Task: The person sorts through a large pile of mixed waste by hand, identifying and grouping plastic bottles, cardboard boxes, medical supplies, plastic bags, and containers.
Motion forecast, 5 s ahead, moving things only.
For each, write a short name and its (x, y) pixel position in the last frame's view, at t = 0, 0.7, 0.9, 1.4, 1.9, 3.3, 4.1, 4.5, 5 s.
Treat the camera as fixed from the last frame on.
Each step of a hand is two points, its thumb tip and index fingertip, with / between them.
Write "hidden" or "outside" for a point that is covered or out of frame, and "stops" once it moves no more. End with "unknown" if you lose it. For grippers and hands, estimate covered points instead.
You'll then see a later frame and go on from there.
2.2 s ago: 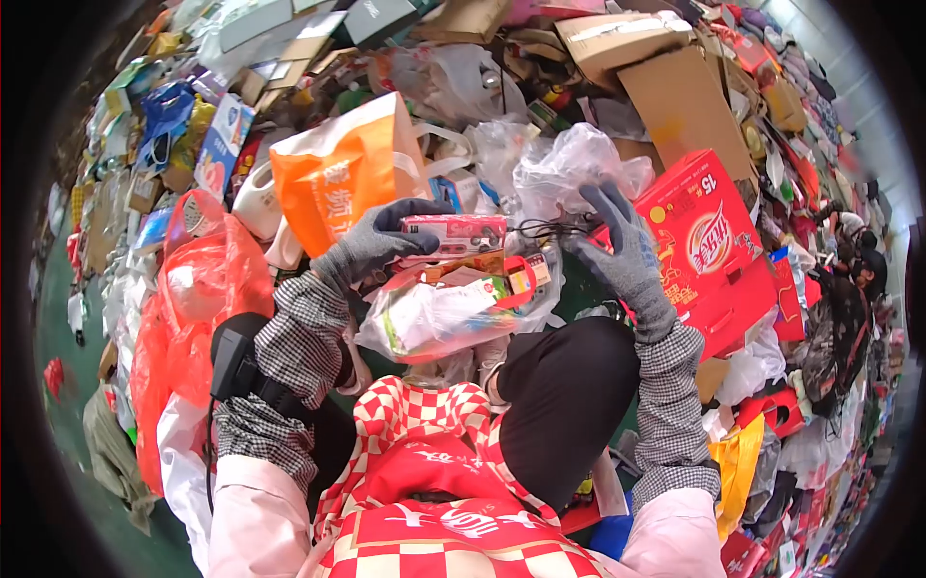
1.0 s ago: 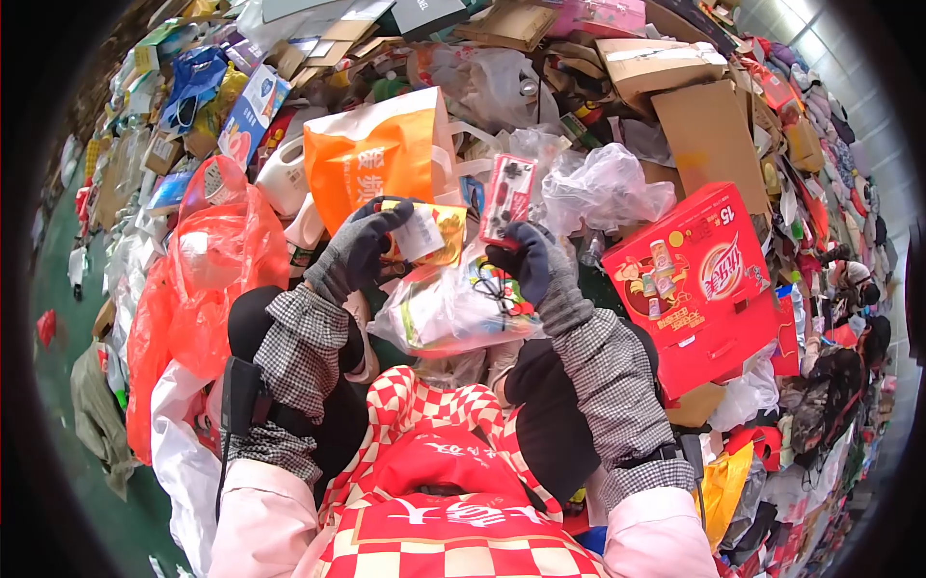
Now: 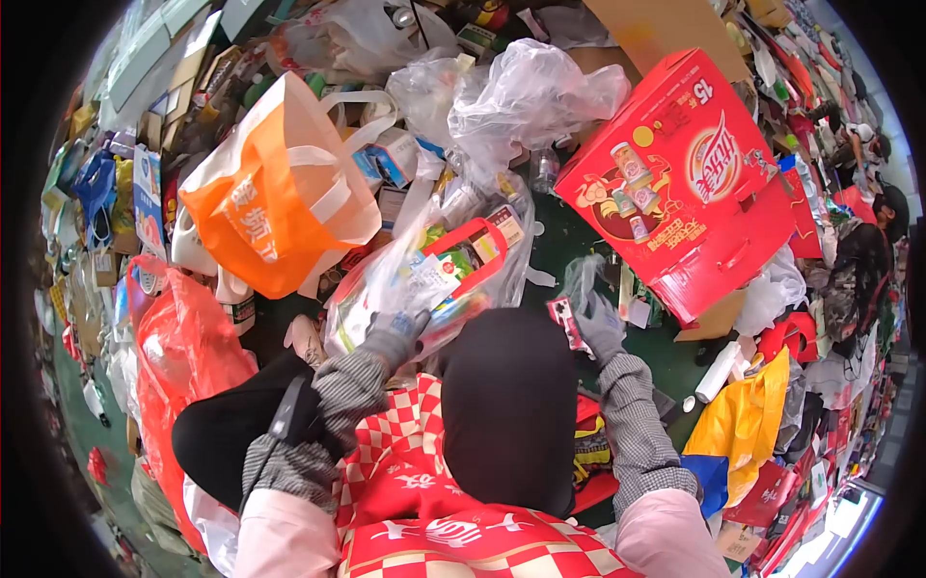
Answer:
large translucent plastic bag: (427, 275) (446, 268) (440, 253) (431, 271) (423, 282) (423, 278) (406, 267) (405, 280) (402, 286)
colourful pouch with red handles: (434, 277) (434, 277) (425, 269) (411, 296) (410, 290) (412, 291) (403, 258) stops
small tan and red box: (506, 227) (506, 227) (504, 245) (498, 289) (495, 291) (512, 289) hidden hidden (518, 287)
left hand: (421, 350)/(425, 317) (414, 283)/(403, 258) (482, 247)/(476, 210) (483, 316)/(498, 285) (484, 322)/(498, 287) (391, 317)/(393, 290) (460, 265)/(472, 237) (439, 292)/(449, 254) (428, 292)/(433, 270)
right hand: (571, 312)/(588, 294) (539, 249)/(540, 243) (535, 246)/(537, 236) (530, 237)/(545, 211) (511, 256)/(533, 228) (509, 244)/(510, 236) (492, 260)/(485, 251) (504, 275)/(498, 252) (530, 277)/(534, 264)

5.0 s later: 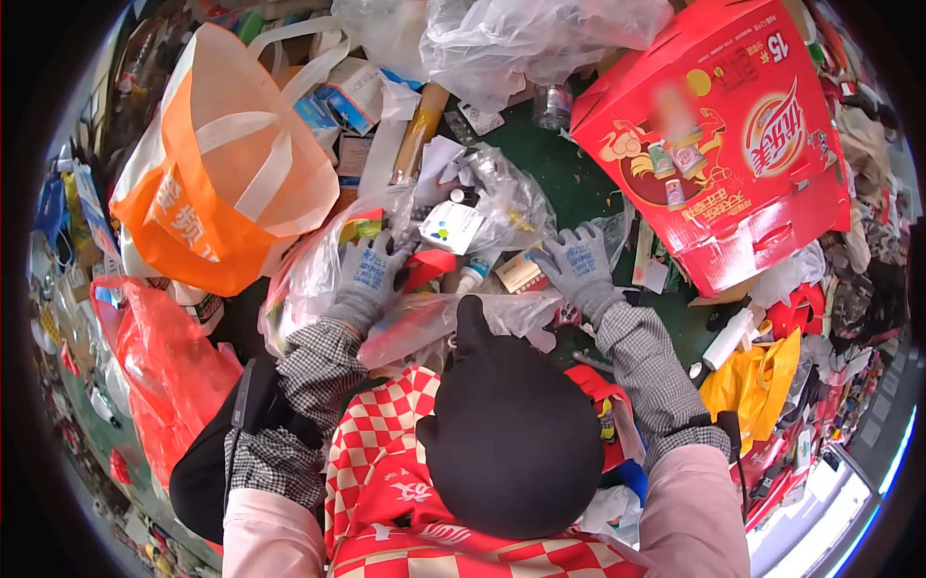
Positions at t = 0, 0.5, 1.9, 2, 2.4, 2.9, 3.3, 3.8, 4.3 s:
large translucent plastic bag: (369, 282) (359, 280) (368, 275) (365, 276) (360, 276) (358, 277) (366, 277) (369, 277) (380, 304)
colourful pouch with red handles: (362, 260) (350, 280) (357, 281) (353, 281) (344, 280) (343, 282) (346, 282) (340, 284) (345, 297)
white medicine box with coloured dots: (451, 227) (474, 240) (463, 237) stops
left hand: (405, 280)/(409, 250) (422, 310)/(431, 272) (431, 304)/(444, 277) (431, 305)/(446, 277) (430, 292)/(442, 266) (433, 293)/(441, 269) (430, 294)/(440, 272) (416, 276)/(424, 252) (289, 298)/(304, 263)
right hand: (537, 254)/(541, 236) (484, 243)/(496, 216) (538, 214)/(541, 191) (480, 224)/(476, 210) (472, 205)/(473, 189) (448, 212)/(470, 187) (546, 199)/(533, 195) (524, 172)/(536, 166) (532, 198)/(527, 196)

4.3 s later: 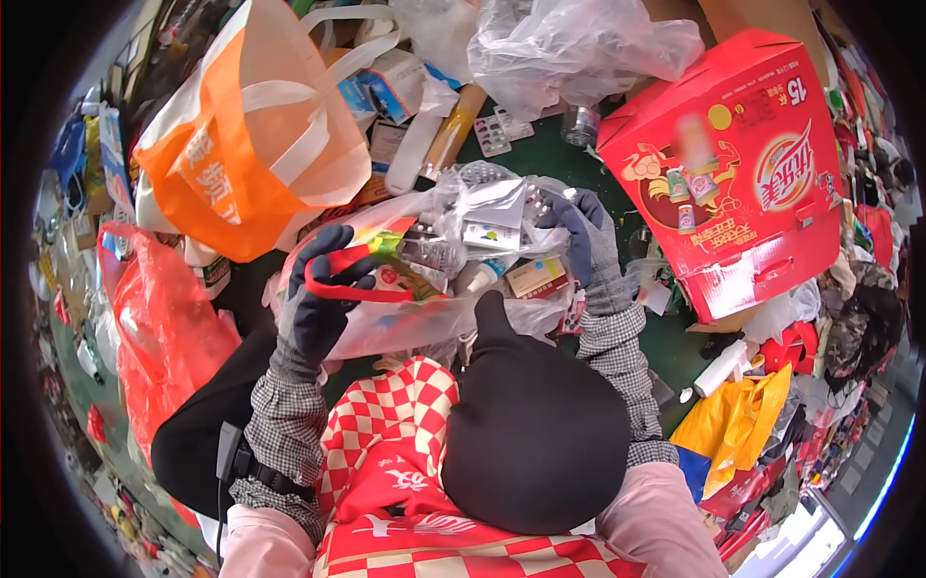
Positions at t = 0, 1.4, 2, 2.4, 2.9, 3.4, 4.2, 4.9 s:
orange and white tote bag: (249, 137) (249, 137) (249, 137) (249, 137) (222, 115) (181, 214) (157, 280) (182, 287)
large translucent plastic bag: (405, 282) (253, 473) (235, 457) (200, 366) (262, 280) (253, 410) (254, 356) (256, 377)
colourful pouch with red handles: (376, 267) (215, 553) (182, 555) (209, 372) (387, 134) hidden (114, 511) (115, 436)
clear bag with yellow smiley face: hidden (255, 461) (385, 571) (624, 339) (710, 382) hidden (164, 407) (300, 281)
left hand: (319, 261)/(335, 232) (187, 461)/(174, 430) (127, 223)/(150, 123) (278, 76)/(278, 40) (179, 236)/(168, 238) (183, 388)/(171, 395) (195, 428)/(183, 403) (179, 410)/(172, 410)
right hand: (559, 203)/(553, 201) (216, 419)/(221, 389) (174, 394)/(187, 316) unknown

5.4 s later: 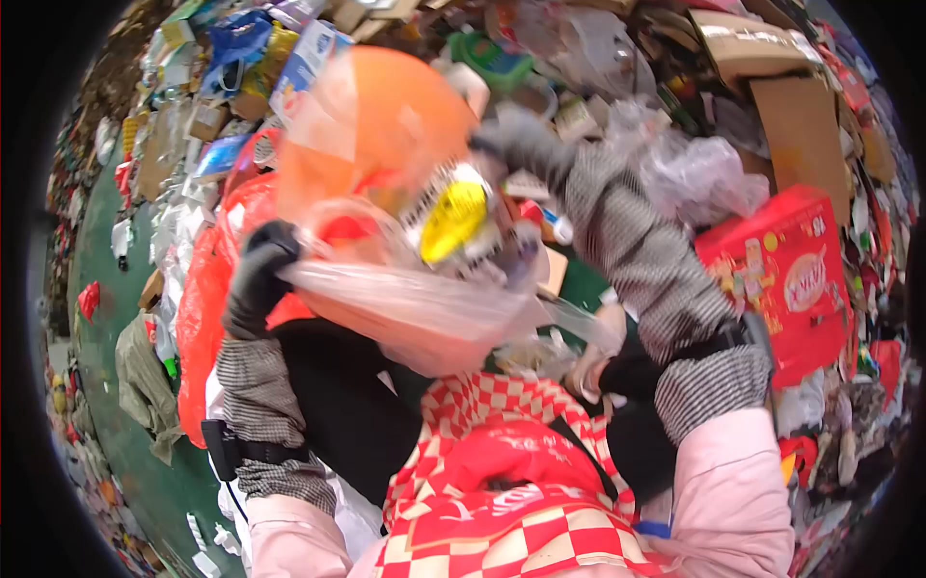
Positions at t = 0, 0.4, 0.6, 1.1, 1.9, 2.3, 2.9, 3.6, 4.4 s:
orange and white tote bag: (379, 152) (428, 162) (461, 187) (478, 200) (450, 232) (390, 240) (401, 241) (422, 234) (416, 212)
large translucent plastic bag: (427, 315) (461, 293) (449, 293) (452, 297) (472, 247) (344, 232) (462, 190) (483, 218) (483, 218)
left hand: (281, 246)/(282, 244) (314, 206)/(312, 211) (363, 199)/(355, 204) (408, 202)/(399, 201) (373, 199)/(378, 158) (363, 192)/(374, 157) (393, 188)/(403, 164) (349, 168)/(367, 130) (411, 193)/(416, 174)
right hand: (473, 148)/(475, 139) (523, 154)/(530, 144) (508, 311)/(529, 290) (474, 286)/(492, 265) outside outside (425, 177)/(421, 153) (586, 284)/(591, 276) (666, 261)/(658, 251)

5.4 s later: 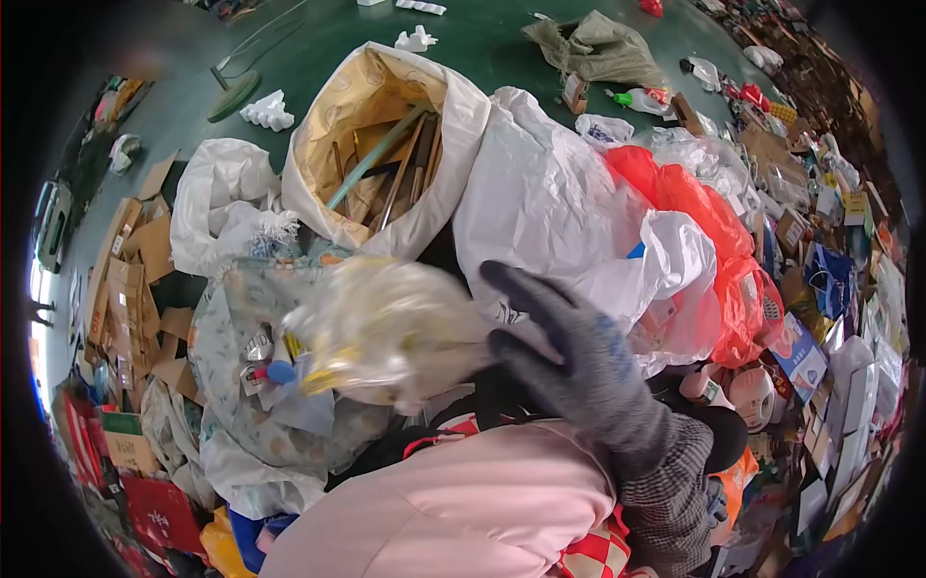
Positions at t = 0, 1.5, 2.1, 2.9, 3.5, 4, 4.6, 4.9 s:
orange and white tote bag: (735, 484) (714, 488) (711, 495) (706, 495) (737, 420) (732, 459) (682, 482) (687, 491)
large translucent plastic bag: (738, 513) (738, 513) (738, 513) (769, 556) (640, 491) (699, 522) hidden hidden
left hand: (722, 493)/(736, 485) (733, 480)/(746, 475) (722, 468)/(723, 462) (762, 456)/(769, 449) (776, 429)/(788, 420) (766, 494)/(779, 485) (736, 466)/(752, 466) (741, 488)/(750, 487)
right hand: (540, 338)/(538, 274) (652, 513)/(651, 511) (683, 548)/(680, 551) (753, 560)/(759, 556) (626, 512)/(625, 524) (734, 514)/(738, 504) (717, 576)/(724, 575) outside

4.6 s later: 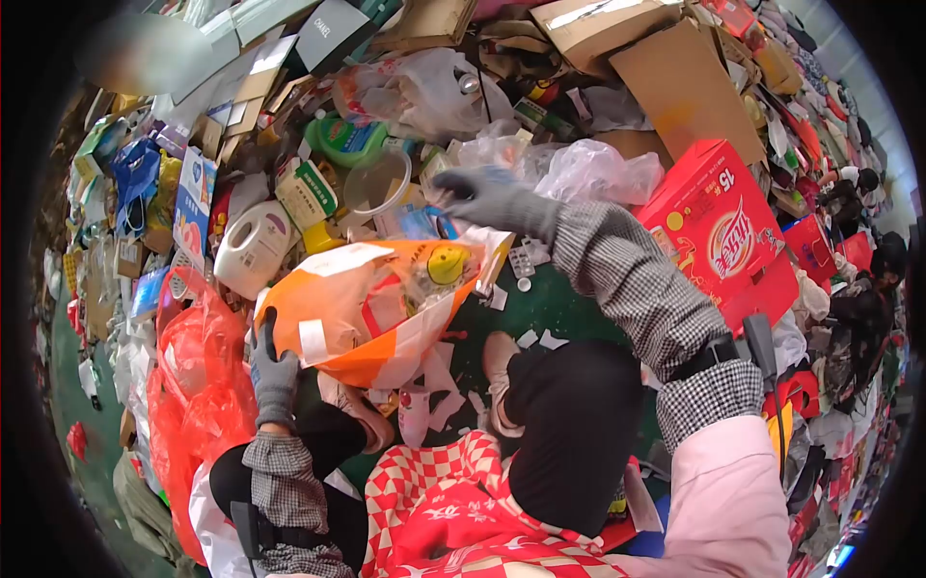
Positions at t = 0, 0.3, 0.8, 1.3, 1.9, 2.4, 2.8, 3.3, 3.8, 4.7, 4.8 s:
orange and white tote bag: (373, 311) (377, 300) (379, 303) (379, 303) (379, 303) (379, 303) (379, 303) (375, 303) (325, 321) (339, 326) (333, 329)
crumpled whitish plastic bag: (600, 173) (581, 182) (356, 102) (313, 199) stops
clear thin plastic bag: (499, 149) (499, 149) (499, 149) (493, 196) (570, 297) (409, 95) (315, 174) stops
white carton with blue stripe: hidden hidden hidden hidden (528, 185) (528, 185) (528, 185) (528, 185) (528, 185) (472, 201) (464, 203)
left hand: (284, 352)/(269, 311) (295, 332)/(286, 305) (306, 188)/(294, 161) (294, 220)/(277, 195) (526, 286)/(526, 247) (354, 112)/(364, 114) (348, 230)/(350, 198) (303, 241)/(329, 215) (256, 327)/(258, 294) (264, 340)/(256, 302) (262, 346)/(253, 309)
right hand: (451, 215)/(446, 187) (559, 204)/(568, 186) (379, 147)/(372, 124) (500, 260)/(501, 248) (646, 285)/(633, 262) (571, 249)/(576, 251) (543, 250)/(568, 240) (469, 276)/(473, 249) (409, 266)/(415, 251) (473, 215)/(473, 187) (468, 213)/(461, 185)

